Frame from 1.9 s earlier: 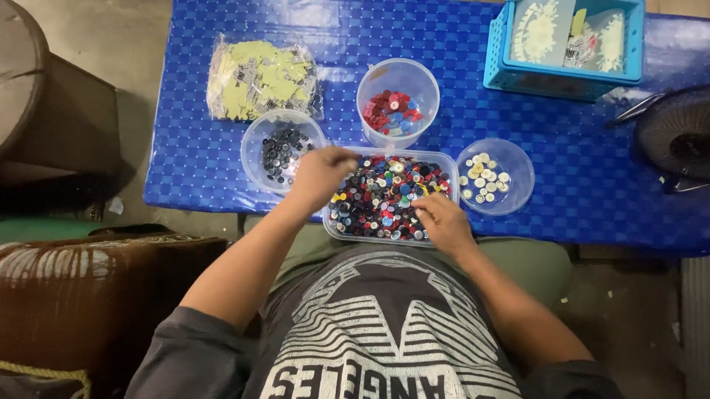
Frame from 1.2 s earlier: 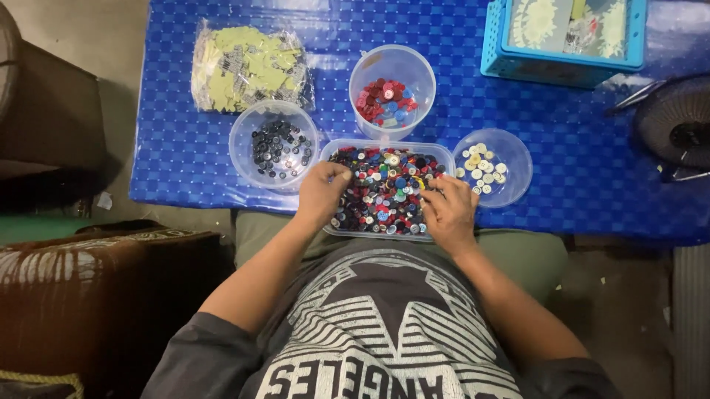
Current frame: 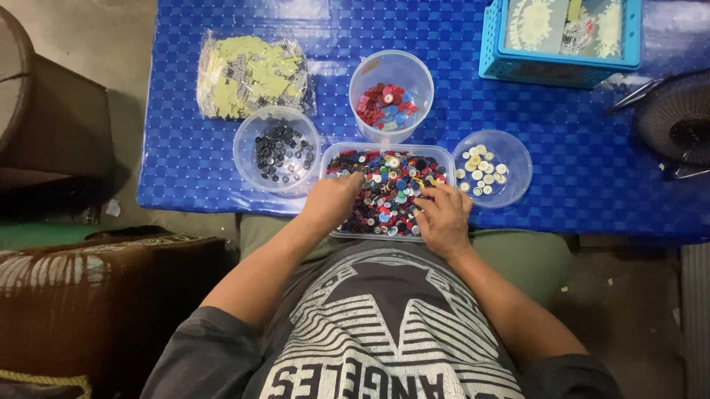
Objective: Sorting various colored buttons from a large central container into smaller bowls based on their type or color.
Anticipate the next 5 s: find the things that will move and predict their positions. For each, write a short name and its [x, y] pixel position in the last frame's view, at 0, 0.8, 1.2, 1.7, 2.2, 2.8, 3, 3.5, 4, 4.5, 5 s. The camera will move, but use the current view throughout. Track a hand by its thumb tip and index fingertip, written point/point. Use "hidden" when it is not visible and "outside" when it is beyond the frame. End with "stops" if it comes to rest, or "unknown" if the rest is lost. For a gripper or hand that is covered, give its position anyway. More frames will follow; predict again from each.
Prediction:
left hand: [353, 189]/[355, 189] [303, 158]/[303, 149] [365, 122]/[364, 100] [347, 201]/[347, 188] [349, 201]/[350, 191] [351, 201]/[354, 194] [351, 202]/[352, 195] [354, 205]/[352, 193] [362, 202]/[356, 206] [346, 183]/[360, 188] [300, 165]/[284, 139]
right hand: [415, 209]/[417, 202] [412, 209]/[419, 199] [412, 209]/[419, 197] [409, 210]/[413, 198] [393, 208]/[397, 205] [427, 186]/[425, 188] [426, 186]/[425, 187] [327, 152]/[317, 140] [414, 209]/[413, 206] [412, 209]/[416, 201] [414, 209]/[418, 200]

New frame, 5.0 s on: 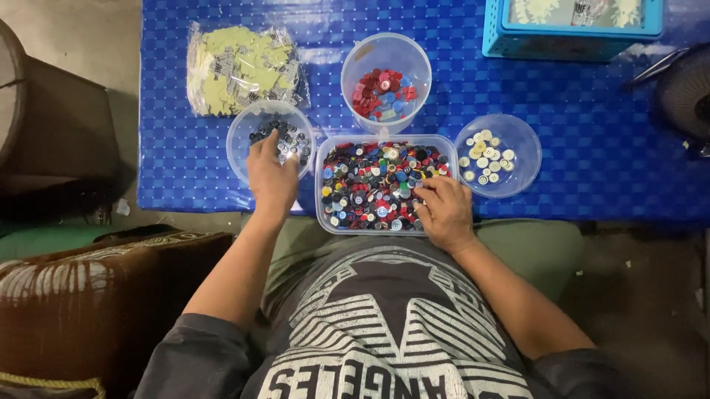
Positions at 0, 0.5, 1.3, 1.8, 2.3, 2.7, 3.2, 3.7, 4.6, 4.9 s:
left hand: [293, 160]/[275, 134] [340, 198]/[338, 200] [342, 199]/[343, 192] [341, 189]/[343, 182] [344, 193]/[345, 189] [281, 168]/[281, 157] [295, 171]/[296, 165] [409, 177]/[416, 159] [357, 169]/[356, 166] [352, 197]/[346, 183]
right hand: [414, 202]/[418, 192] [413, 199]/[417, 193] [390, 167]/[396, 163] [430, 182]/[431, 186] [434, 190]/[435, 193] [430, 189]/[430, 194] [492, 165]/[498, 152] [498, 182]/[500, 172] [423, 202]/[428, 195] [414, 200]/[424, 195]

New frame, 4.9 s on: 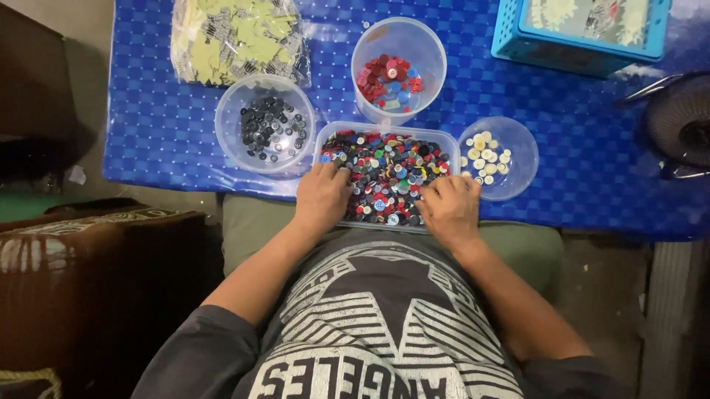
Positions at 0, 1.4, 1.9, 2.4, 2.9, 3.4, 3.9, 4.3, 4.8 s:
left hand: [348, 189]/[345, 175] [349, 174]/[344, 179] [344, 172]/[348, 174] [334, 154]/[334, 165] [324, 168]/[331, 166] [361, 192]/[356, 179] [355, 191]/[353, 180] [353, 186]/[352, 178] [351, 182]/[350, 174]
right hand: [414, 198]/[423, 194] [419, 195]/[427, 180] [420, 195]/[427, 181] [420, 194]/[426, 181] [419, 193]/[427, 179] [413, 198]/[421, 198] [435, 187]/[433, 185] [413, 193]/[421, 193] [407, 206]/[428, 206]

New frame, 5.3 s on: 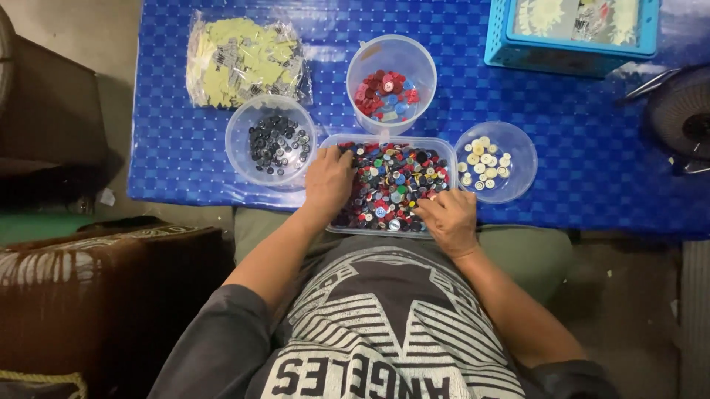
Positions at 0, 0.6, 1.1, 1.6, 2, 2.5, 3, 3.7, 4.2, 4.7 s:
left hand: [351, 170]/[348, 157] [351, 177]/[348, 174] [360, 184]/[357, 187] [356, 182]/[353, 182] [356, 186]/[356, 182] [363, 192]/[364, 186] [365, 192]/[366, 192] [310, 166]/[309, 150] [356, 187]/[357, 176] [357, 189]/[356, 178]
right hand: [415, 209]/[422, 206] [423, 200]/[424, 192] [425, 201]/[426, 195] [486, 171]/[486, 164] [436, 176]/[430, 166] [371, 182]/[368, 178] [377, 173]/[375, 176] [427, 176]/[427, 168] [418, 185]/[418, 172] [414, 188]/[414, 186]

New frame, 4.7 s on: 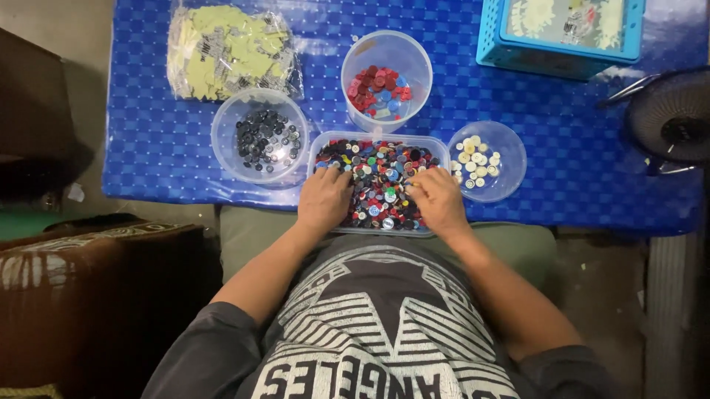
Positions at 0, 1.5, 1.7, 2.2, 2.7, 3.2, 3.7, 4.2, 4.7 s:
left hand: [349, 187]/[348, 175] [353, 190]/[349, 171] [348, 184]/[342, 179] [353, 178]/[356, 178] [348, 174]/[347, 175] [374, 153]/[370, 152] [355, 85]/[351, 86] [289, 159]/[292, 145] [350, 194]/[351, 182]
right hand: [407, 186]/[407, 185] [417, 182]/[422, 168] [417, 189]/[420, 173] [416, 187]/[421, 175] [418, 187]/[421, 176] [417, 188]/[421, 176] [417, 188]/[420, 176] [411, 186]/[420, 174] [420, 184]/[418, 182]

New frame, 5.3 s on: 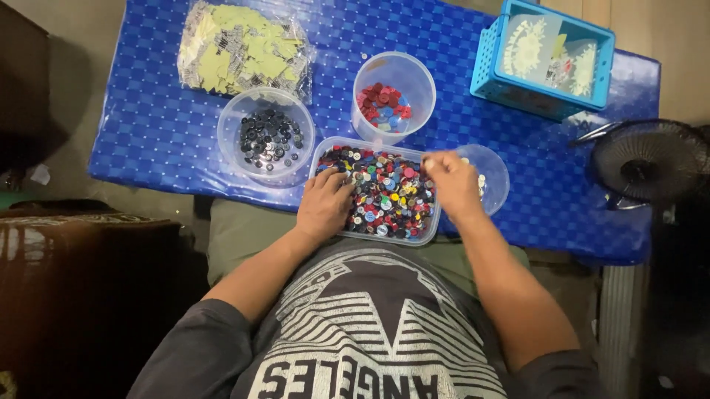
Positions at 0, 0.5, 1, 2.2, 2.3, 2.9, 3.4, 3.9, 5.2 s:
left hand: [349, 196]/[351, 189] [350, 202]/[350, 183] [350, 196]/[351, 181] [366, 175]/[363, 186] [367, 182]/[365, 182] [364, 163]/[352, 171] [370, 169]/[364, 174] [375, 161]/[376, 167] [369, 171]/[358, 160]
right hand: [425, 162]/[423, 162] [413, 197]/[412, 185] [400, 193]/[403, 189] [406, 183]/[390, 181] [417, 189]/[402, 180] [412, 178]/[410, 180] [404, 186]/[396, 183] [409, 174]/[395, 167] [381, 180]/[391, 170]

